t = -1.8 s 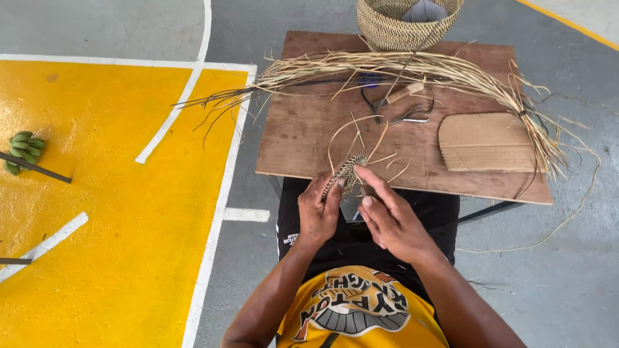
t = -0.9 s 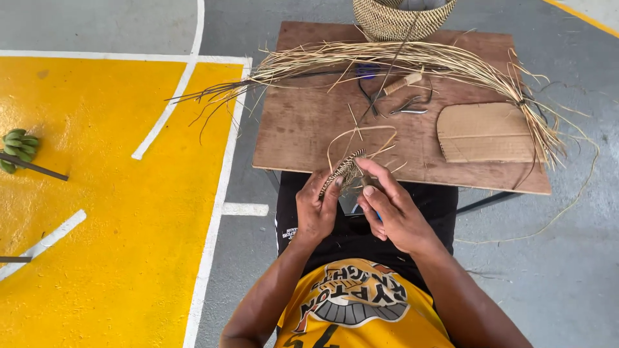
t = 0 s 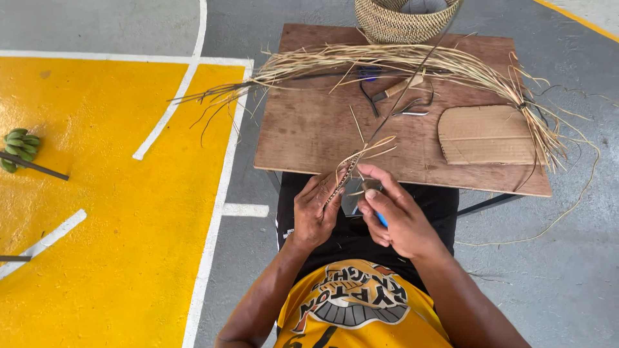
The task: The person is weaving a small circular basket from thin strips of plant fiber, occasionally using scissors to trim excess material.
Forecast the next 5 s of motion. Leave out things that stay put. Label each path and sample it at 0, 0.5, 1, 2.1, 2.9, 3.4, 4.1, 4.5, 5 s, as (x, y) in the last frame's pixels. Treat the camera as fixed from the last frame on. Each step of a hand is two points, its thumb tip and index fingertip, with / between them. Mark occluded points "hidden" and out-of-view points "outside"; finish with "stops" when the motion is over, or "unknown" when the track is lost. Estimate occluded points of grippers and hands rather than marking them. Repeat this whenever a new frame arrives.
small round woven basket base: (340, 183) (343, 181) (334, 173) (351, 197) (357, 192) (350, 198) (350, 197) (356, 200) (360, 203)
wooden-handled awl with blue end: (373, 194) (373, 191) (397, 191) (388, 183) (392, 152) (415, 171) (445, 197) (425, 188) (392, 196)
pale fiber weaving strip: (372, 146) (379, 148) (385, 124) (363, 227) (412, 177) (379, 152) (340, 122) (378, 134) (366, 84)
left hand: (343, 189)/(344, 168) (344, 192)/(346, 171) (336, 177)/(334, 162) (359, 200)/(355, 187) (349, 191)/(347, 182) (343, 180)/(339, 168) (343, 174)/(347, 169) (347, 177)/(349, 164) (360, 186)/(363, 175)
right hand: (371, 194)/(359, 170) (366, 195)/(362, 171) (388, 200)/(392, 177) (363, 191)/(370, 173) (373, 141)/(380, 146) unknown

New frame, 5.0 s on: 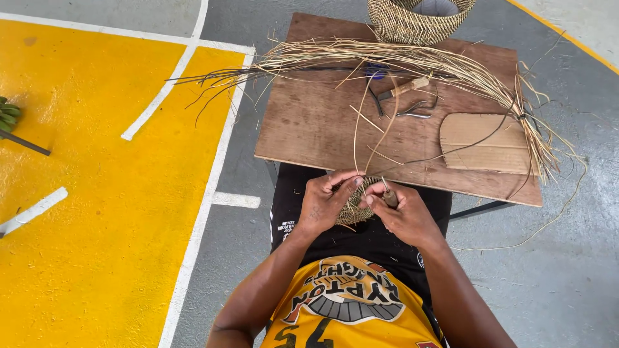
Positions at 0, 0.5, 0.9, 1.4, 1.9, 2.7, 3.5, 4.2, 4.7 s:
wooden-handled awl with blue end: (389, 195) (414, 191) (403, 188) (403, 187) (388, 191) (411, 184) (395, 174) (393, 188) (412, 142)
pale fiber weaving strip: (372, 82) (441, 162) (436, 144) (430, 144) (440, 131) (401, 134) (367, 185) (348, 233) (371, 158)
left hand: (358, 183)/(362, 173) (359, 185)/(357, 170) (361, 190)/(359, 170) (361, 190)/(359, 171) (362, 190)/(360, 172) (350, 193)/(350, 184) (359, 205)/(361, 192) (350, 197)/(352, 187) (351, 199)/(353, 190)
right hand: (368, 200)/(365, 199) (385, 185)/(385, 177) (379, 180)/(380, 174) (377, 182)/(381, 179) (374, 182)/(378, 173) (392, 178)/(393, 168) (365, 177)/(369, 173) (371, 184)/(369, 178) (378, 158)/(375, 152)

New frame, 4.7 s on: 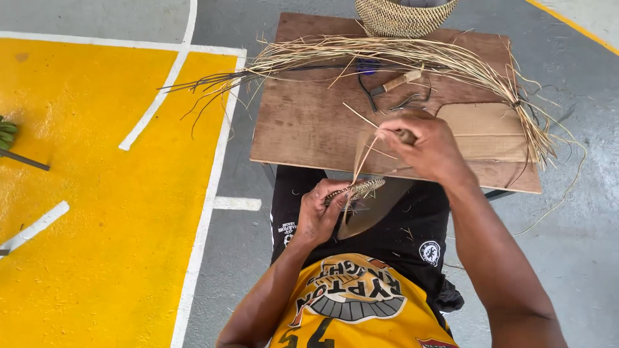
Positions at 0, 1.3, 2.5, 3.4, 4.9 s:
wooden-handled awl with blue end: (405, 136) (401, 181) (404, 174) (391, 139) (368, 175)
pale fiber weaving strip: (366, 155) (383, 114) (376, 132) (375, 173) (486, 200)
left hand: (348, 196)/(350, 188) (350, 182)/(350, 172) (349, 187)/(349, 177) (347, 194)/(346, 187) (347, 193)/(349, 181)
right hand: (373, 154)/(370, 149) (369, 179)/(373, 172) (376, 177)/(375, 166) (369, 143)/(372, 139) (363, 178)/(363, 174)

